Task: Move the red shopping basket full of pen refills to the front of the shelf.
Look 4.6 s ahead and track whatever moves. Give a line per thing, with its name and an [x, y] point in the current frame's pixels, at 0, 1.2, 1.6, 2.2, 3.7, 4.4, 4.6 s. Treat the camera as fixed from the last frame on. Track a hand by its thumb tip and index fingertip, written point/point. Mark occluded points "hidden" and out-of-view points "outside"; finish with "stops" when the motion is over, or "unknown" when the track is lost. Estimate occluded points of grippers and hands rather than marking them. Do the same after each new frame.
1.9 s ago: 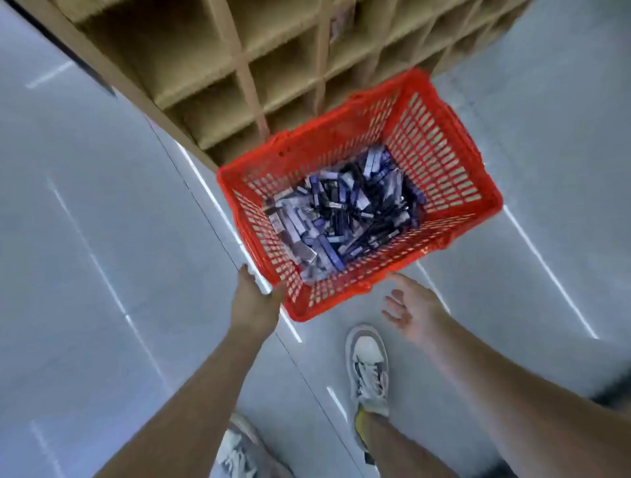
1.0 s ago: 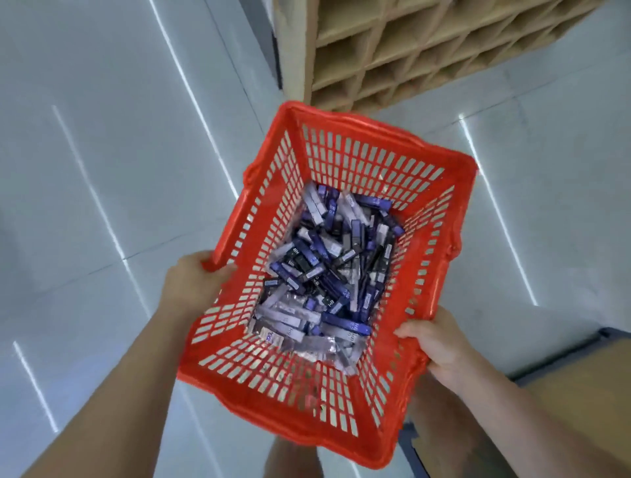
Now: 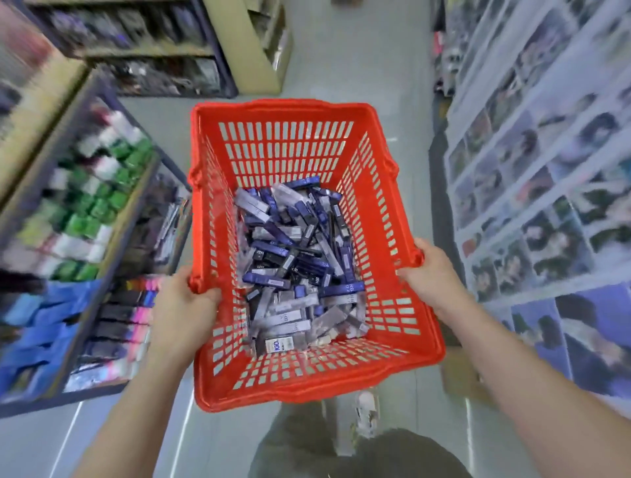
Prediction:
red shopping basket of refills: [308, 256] outside outside outside outside outside outside
left hand: [219, 293]/[218, 278] outside outside outside outside outside outside
right hand: [399, 272]/[390, 247] outside outside outside outside outside outside

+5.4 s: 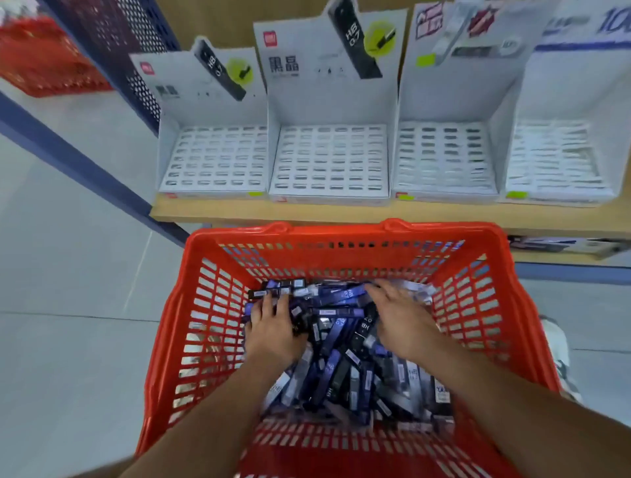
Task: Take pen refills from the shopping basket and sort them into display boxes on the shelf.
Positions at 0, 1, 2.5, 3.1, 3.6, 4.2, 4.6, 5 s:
black refill case: hidden [276, 281] [315, 179] [310, 97] [322, 117] [325, 118] [323, 111] [323, 111]
black refill case: hidden hidden [360, 221] [356, 183] [369, 203] [388, 218] [387, 187] [355, 166]
blue refill case: hidden [358, 305] [378, 191] [343, 192] [364, 187] [375, 181] [414, 161] [408, 157]
blue refill case: hidden hidden [393, 185] [385, 182] [379, 180] [390, 176] [426, 165] [418, 164]
left hand: [307, 332]/[284, 291] [293, 279]/[290, 280] [325, 180]/[335, 168] [303, 85]/[306, 63] [320, 107]/[327, 92] [320, 107]/[323, 99] [349, 128]/[349, 123] [360, 199]/[349, 178]
right hand: [384, 323]/[366, 279] [330, 298]/[331, 306] [336, 208]/[341, 188] [351, 206]/[348, 185] [370, 212]/[368, 198] [366, 207]/[363, 184] [380, 158]/[374, 166] [366, 155]/[364, 153]

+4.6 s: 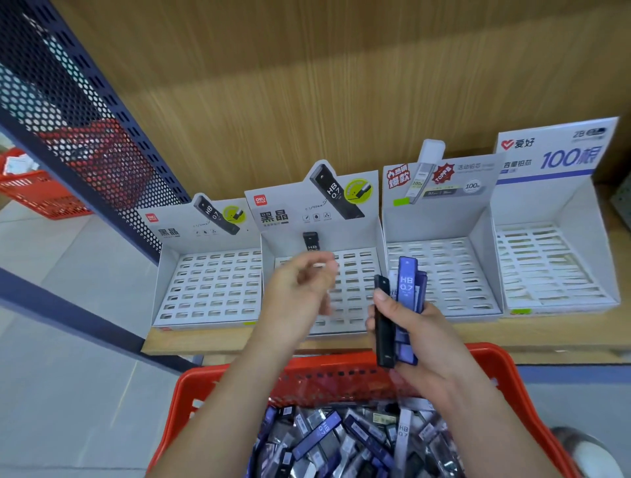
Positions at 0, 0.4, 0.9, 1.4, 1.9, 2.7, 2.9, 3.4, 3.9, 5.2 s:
black refill case: [384, 321] [347, 306] [324, 329] [308, 253] [315, 255] stops
blue refill case: [406, 296] [399, 298] [360, 304] [393, 311] [381, 314] [273, 251] [280, 247] [293, 250] [296, 248] hidden
pale translucent refill case: hidden [383, 306] [387, 308] [390, 310] [393, 312] [382, 337] [376, 330] [379, 328] [376, 329] [329, 243]
blue refill case: hidden hidden hidden hidden [391, 360] [387, 352] [386, 349] [384, 344] [380, 345] [397, 320]
blue refill case: [419, 301] [411, 306] [377, 302] [411, 312] [415, 325] [398, 332] [399, 329] [405, 331] [400, 331] [423, 312]
left hand: [337, 264]/[338, 257] [356, 344]/[342, 321] [321, 303]/[319, 277] [299, 245]/[302, 233] [304, 243]/[309, 236] [251, 243]/[256, 229] [273, 241]/[276, 234] [280, 241]/[294, 233] [280, 236]/[291, 229] [326, 233]/[328, 224]
right hand: [371, 297]/[367, 298] [356, 300]/[354, 294] [326, 326]/[334, 306] [378, 304]/[367, 290] [376, 311]/[367, 303] [363, 323]/[356, 309] [365, 315]/[352, 302] [373, 309]/[357, 308] [367, 311]/[352, 309] [393, 297]/[379, 283]

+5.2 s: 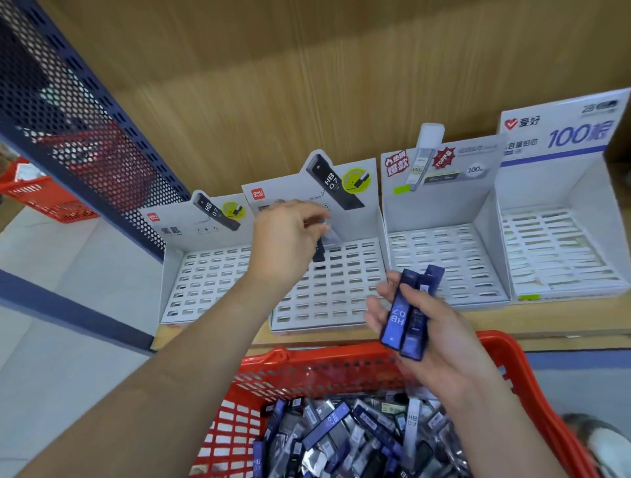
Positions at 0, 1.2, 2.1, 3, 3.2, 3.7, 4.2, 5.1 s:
blue refill case: [399, 309] [376, 302] [312, 294] [294, 248] stops
blue refill case: [416, 325] [404, 317] [372, 316] [369, 304] [367, 305] [347, 314] [323, 309] [293, 260]
blue refill case: [426, 301] [418, 302] [383, 308] [389, 292] [389, 292] [373, 286] [363, 283] [369, 295]
left hand: [325, 224]/[327, 215] [365, 285]/[364, 271] [298, 293]/[296, 268] [275, 237]/[289, 225] [284, 237]/[291, 228] [337, 310]/[338, 277] [317, 317]/[324, 326] [276, 251]/[289, 241]
right hand: [395, 287]/[380, 273] [376, 285]/[378, 291] [338, 294]/[339, 299] [364, 291]/[350, 286] [361, 297]/[351, 292] [340, 295]/[332, 303] [322, 297]/[324, 308] [367, 288]/[350, 293]

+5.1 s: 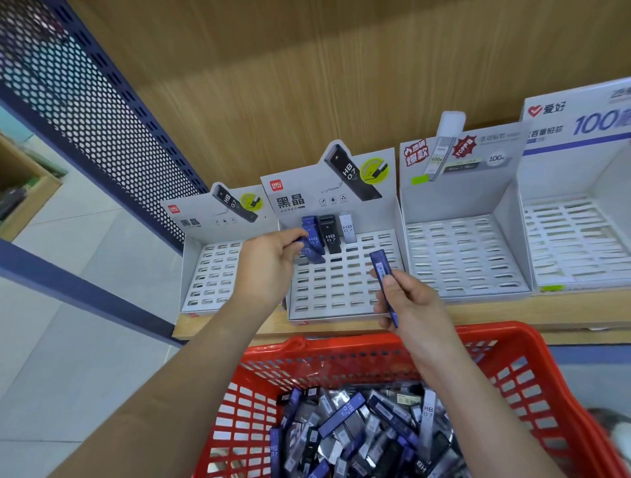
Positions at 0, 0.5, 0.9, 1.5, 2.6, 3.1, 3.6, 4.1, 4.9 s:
blue refill case: [385, 286] [379, 282] [363, 284] [299, 255] [313, 258] stops
black refill case: hidden hidden hidden hidden hidden hidden [327, 461] [336, 412] [255, 378]
bunch of translucent gray refill cases: hidden hidden hidden hidden hidden hidden hidden [354, 399] outside
left hand: [293, 241]/[305, 232] [311, 244]/[311, 228] [350, 307]/[340, 280] [281, 248]/[284, 247] [321, 371]/[330, 359] outside/[343, 451] [338, 476]/[339, 477] [350, 413]/[354, 399] [280, 396]/[245, 330]
right hand: [384, 278]/[368, 283] [380, 280]/[378, 271] [374, 274]/[377, 256] [363, 312]/[349, 276] [407, 331]/[388, 335] [402, 440]/[423, 386] [419, 448]/[417, 446] [341, 392]/[317, 410] [252, 447]/[267, 415]

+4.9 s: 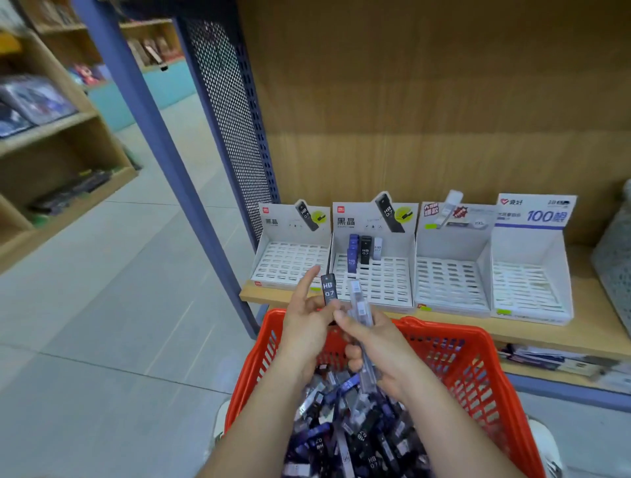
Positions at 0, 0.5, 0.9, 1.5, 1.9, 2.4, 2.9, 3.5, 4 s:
black refill case: [329, 291] [288, 245] [313, 232] [322, 239] stops
pale translucent refill case: [359, 306] [309, 266] [303, 276] [317, 274] [318, 273] [326, 264] [314, 242] [335, 241] [368, 245]
bunch of translucent gray refill cases: [366, 345] [318, 280] [312, 289] [327, 289] [328, 287] [337, 285] [339, 284] [365, 260] [395, 282]
left hand: [338, 305]/[327, 268] [285, 241]/[282, 231] [312, 227]/[315, 218] [322, 236]/[326, 230] [322, 234]/[327, 230] [318, 237]/[324, 235] [314, 237]/[316, 243] [326, 261]/[331, 241] [353, 239]/[359, 233]
right hand: [331, 311]/[332, 310] [314, 286]/[309, 273] [313, 292]/[306, 280] [324, 295]/[320, 286] [324, 295]/[321, 288] [319, 287]/[317, 279] [324, 250]/[309, 266] [340, 240]/[346, 231] [376, 258]/[378, 257]

